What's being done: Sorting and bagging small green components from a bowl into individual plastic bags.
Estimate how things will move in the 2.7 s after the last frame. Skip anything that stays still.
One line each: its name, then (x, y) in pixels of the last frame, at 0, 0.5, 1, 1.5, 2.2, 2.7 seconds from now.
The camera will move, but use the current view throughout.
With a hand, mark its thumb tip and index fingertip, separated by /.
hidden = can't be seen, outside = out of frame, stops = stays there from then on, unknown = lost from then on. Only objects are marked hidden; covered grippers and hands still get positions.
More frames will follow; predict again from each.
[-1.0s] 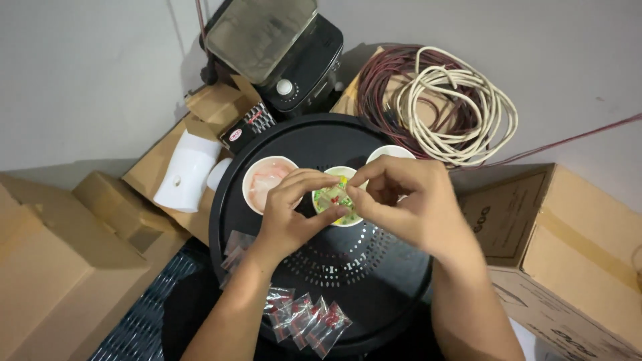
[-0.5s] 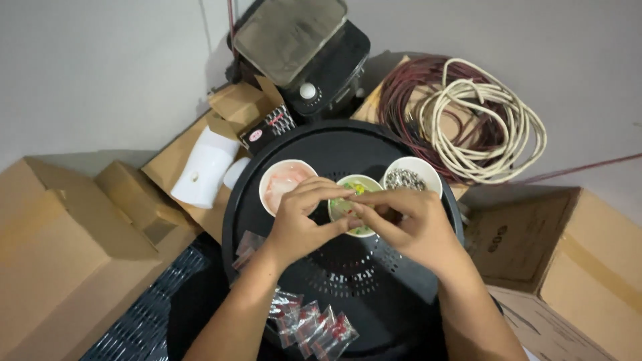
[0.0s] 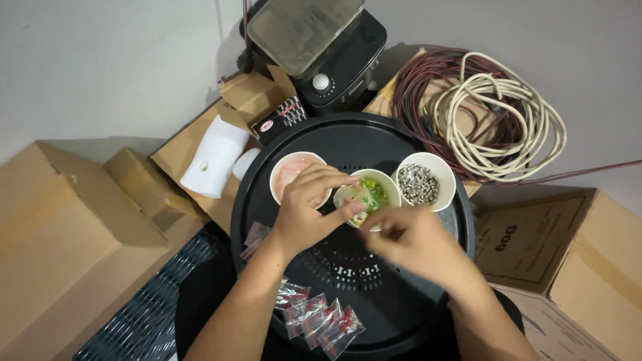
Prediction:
right hand: (365, 237)/(359, 231) (346, 252)/(355, 260) (382, 211)/(385, 209) (374, 203)/(369, 197) (376, 220)/(368, 213) (346, 264)/(357, 260)

